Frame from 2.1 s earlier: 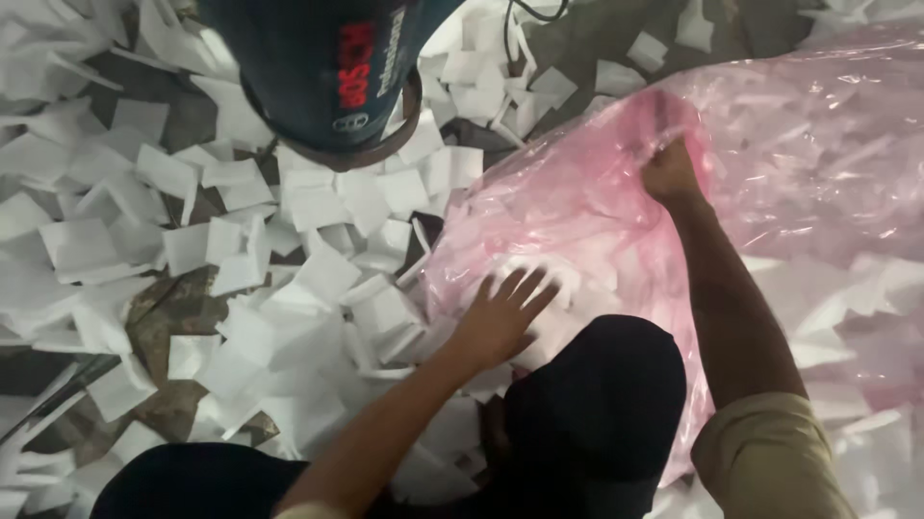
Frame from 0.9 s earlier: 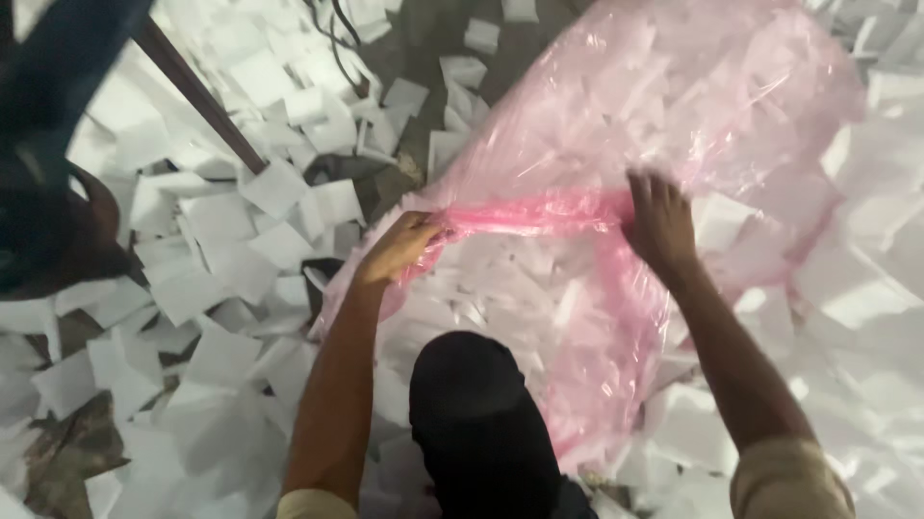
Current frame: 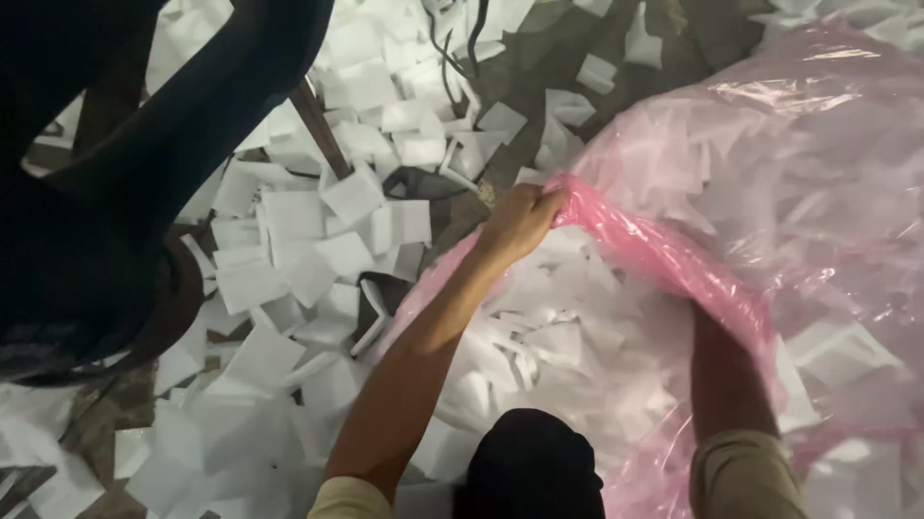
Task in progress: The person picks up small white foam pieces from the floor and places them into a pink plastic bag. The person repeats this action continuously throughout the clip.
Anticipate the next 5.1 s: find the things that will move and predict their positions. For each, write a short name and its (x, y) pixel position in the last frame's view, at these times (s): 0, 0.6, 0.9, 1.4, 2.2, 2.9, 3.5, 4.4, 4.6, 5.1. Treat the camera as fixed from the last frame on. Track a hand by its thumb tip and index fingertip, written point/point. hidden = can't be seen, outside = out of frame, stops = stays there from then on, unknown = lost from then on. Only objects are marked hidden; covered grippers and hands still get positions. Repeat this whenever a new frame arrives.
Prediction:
pink plastic bag: (722, 231) (683, 251) (628, 255) (553, 290) stops
heap of white foam pieces: (577, 339) (527, 357) (452, 408) (416, 439) outside stops
L-shaped white foam piece: hidden hidden hidden hidden hidden hidden (284, 367) (265, 370) (253, 344) (227, 318)
white foam triangle: hidden hidden hidden hidden hidden hidden (375, 341) (334, 332) (336, 305) (313, 279)
left hand: (563, 196)/(546, 224) (499, 201)/(495, 193) (472, 253)/(472, 210) (421, 313)/(418, 263) (242, 376)/(239, 359) (254, 396)/(241, 380) (263, 396)/(238, 351) (282, 403)/(248, 345) (272, 376)/(240, 323) (237, 331)/(196, 280)
right hand: (584, 272)/(592, 248) (535, 295)/(531, 274) (480, 315)/(471, 298) (536, 264)/(530, 254) (507, 347)/(461, 297) (530, 240)/(537, 206) (374, 382)/(371, 304) (345, 354)/(341, 304) (356, 323)/(334, 299) (316, 283)/(306, 252)

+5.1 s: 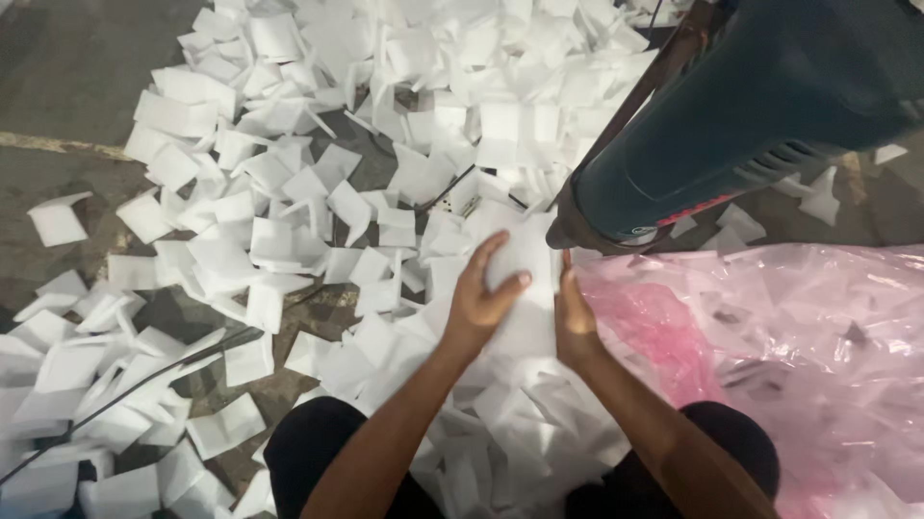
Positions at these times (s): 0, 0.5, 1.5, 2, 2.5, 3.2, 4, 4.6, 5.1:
L-shaped white foam piece: (520, 267) (521, 311) (514, 252) (521, 284) hidden hidden hidden hidden hidden
white foam triangle: (557, 268) (560, 307) (562, 269) (561, 284) hidden hidden hidden hidden hidden
L-shaped white foam piece: hidden hidden hidden hidden hidden hidden (502, 376) (530, 328) (516, 321)
white foam triangle: hidden hidden hidden hidden hidden hidden hidden (574, 325) (559, 314)
left hand: (528, 278)/(506, 232) (527, 347)/(507, 284) (523, 245)/(495, 204) (529, 283)/(503, 236) (715, 385)/(718, 356) (476, 318)/(470, 309) (483, 381)/(498, 353) (509, 342)/(514, 309) (532, 358)/(505, 304)
right hand: (572, 270)/(550, 247) (533, 369)/(573, 295) (578, 253)/(548, 254) (556, 304)/(537, 271) (620, 341)/(608, 312) (611, 385)/(603, 361) (584, 330)/(567, 310) (581, 343)/(586, 308) (569, 341)/(562, 299)

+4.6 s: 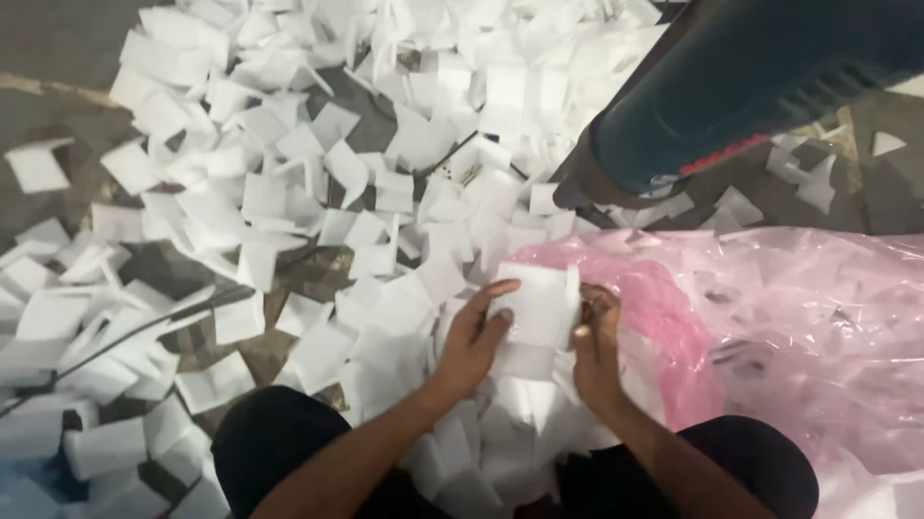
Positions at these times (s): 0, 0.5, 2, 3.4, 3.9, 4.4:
L-shaped white foam piece: (531, 303) (518, 296) (525, 307) (518, 212) (508, 284) (529, 346)
white foam triangle: (573, 303) (559, 291) (558, 305) (564, 235) (546, 280) (563, 316)
left hand: (510, 316)/(516, 284) (532, 332)/(508, 278) (531, 357)/(526, 296) (525, 192)/(492, 152) (498, 286)/(485, 238) (533, 349)/(547, 305)
right hand: (580, 320)/(585, 286) (569, 318)/(562, 277) (536, 351)/(566, 281) (572, 217)/(543, 221) (523, 335)/(557, 279) (560, 336)/(561, 270)

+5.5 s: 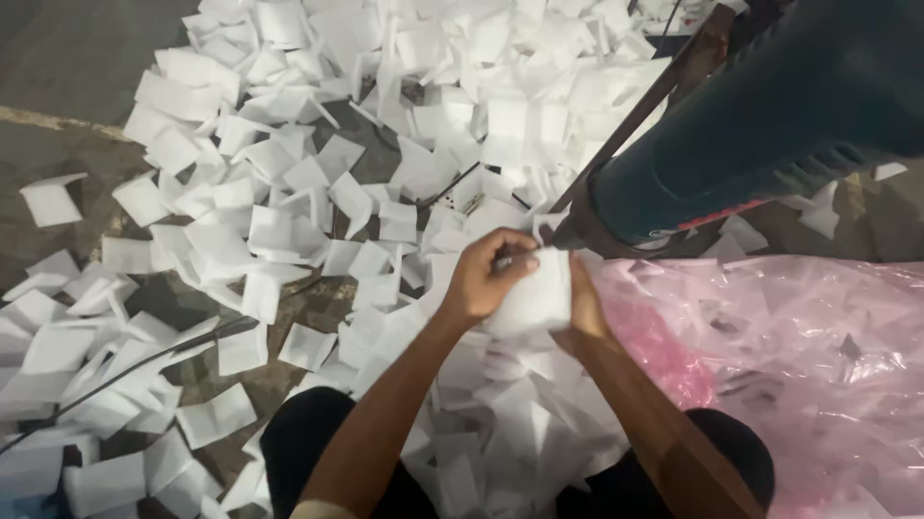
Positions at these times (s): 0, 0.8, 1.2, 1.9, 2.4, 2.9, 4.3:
L-shaped white foam piece: (528, 293) (642, 338) hidden hidden hidden hidden hidden
white foam triangle: (563, 288) (671, 342) hidden hidden hidden hidden hidden
L-shaped white foam piece: hidden hidden hidden hidden (555, 316) (534, 327) (527, 327)
white foam triangle: hidden hidden hidden hidden (602, 317) (580, 319) (566, 321)
left hand: (535, 264)/(531, 245) (517, 294)/(514, 284) (512, 365)/(517, 357) (517, 414)/(538, 399) (522, 321)/(518, 285) (541, 356)/(522, 303) (525, 336)/(521, 298)
right hand: (574, 249)/(544, 239) (649, 349)/(637, 323) (732, 302)/(705, 280) (538, 358)/(546, 312) (610, 324)/(626, 287) (578, 354)/(588, 304) (561, 348)/(604, 291)

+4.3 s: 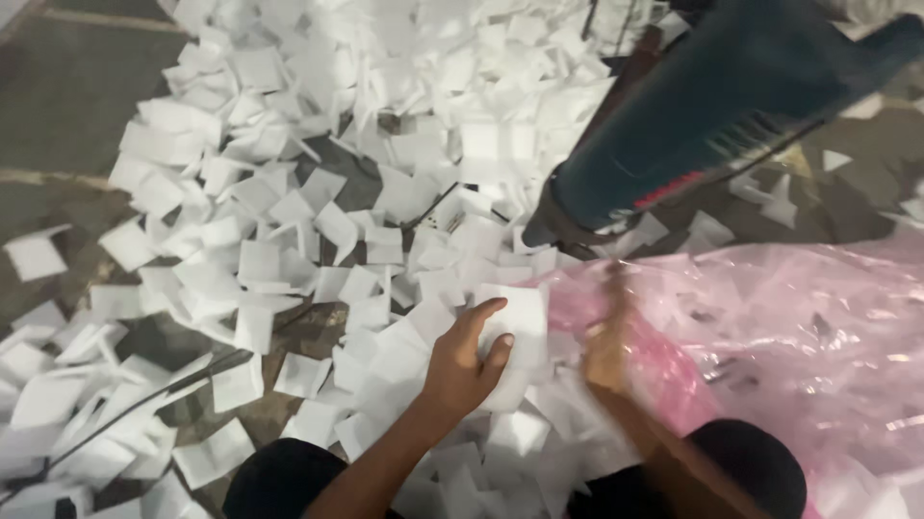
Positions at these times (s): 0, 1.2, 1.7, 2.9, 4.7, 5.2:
blue Bosch heat gun: (700, 108) (686, 91) (701, 102) stops
L-shaped white foam piece: (510, 329) (547, 345) (533, 326) (520, 329) hidden hidden
white foam triangle: (544, 320) (581, 343) (572, 326) (559, 340) hidden hidden
left hand: (508, 338)/(502, 302) (553, 361)/(552, 321) (522, 329)/(519, 299) (531, 324)/(505, 275) (532, 411)/(540, 374) (527, 421)/(542, 421)
right hand: (543, 347)/(578, 289) (700, 59)/(705, 35) (690, 271)/(669, 261) (560, 341)/(547, 303) (744, 306)/(744, 286) (595, 345)/(591, 335)

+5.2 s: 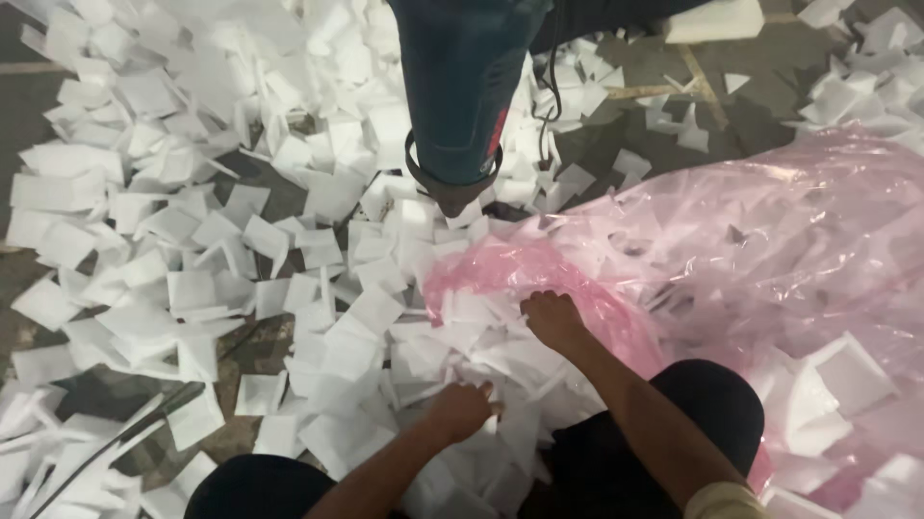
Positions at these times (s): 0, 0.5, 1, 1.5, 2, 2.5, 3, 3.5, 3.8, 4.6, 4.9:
L-shaped white foam piece: hidden hidden (463, 305) (439, 311) (422, 261) (438, 293) (440, 301) (433, 285) (424, 240) (458, 299) hidden
white foam triangle: hidden (539, 298) (516, 300) (478, 300) (470, 260) (469, 285) (475, 294) (475, 283) (471, 250) (486, 286) hidden
left hand: (480, 410)/(496, 406) (471, 406)/(475, 388) (436, 319)/(425, 286) (457, 339)/(427, 296) (433, 275)/(411, 245) (453, 326)/(421, 274) (450, 340)/(394, 269) (437, 279)/(406, 242) (428, 227)/(395, 200) (448, 306)/(426, 269) (429, 324)/(422, 299)
right hand: (531, 322)/(526, 313) (550, 275)/(544, 239) (529, 286)/(528, 270) (497, 320)/(485, 280) (489, 257)/(453, 259) (481, 313)/(481, 271) (476, 334)/(483, 277) (490, 280)/(469, 266) (480, 228)/(458, 236) (500, 313)/(494, 269) (697, 204)/(693, 185)

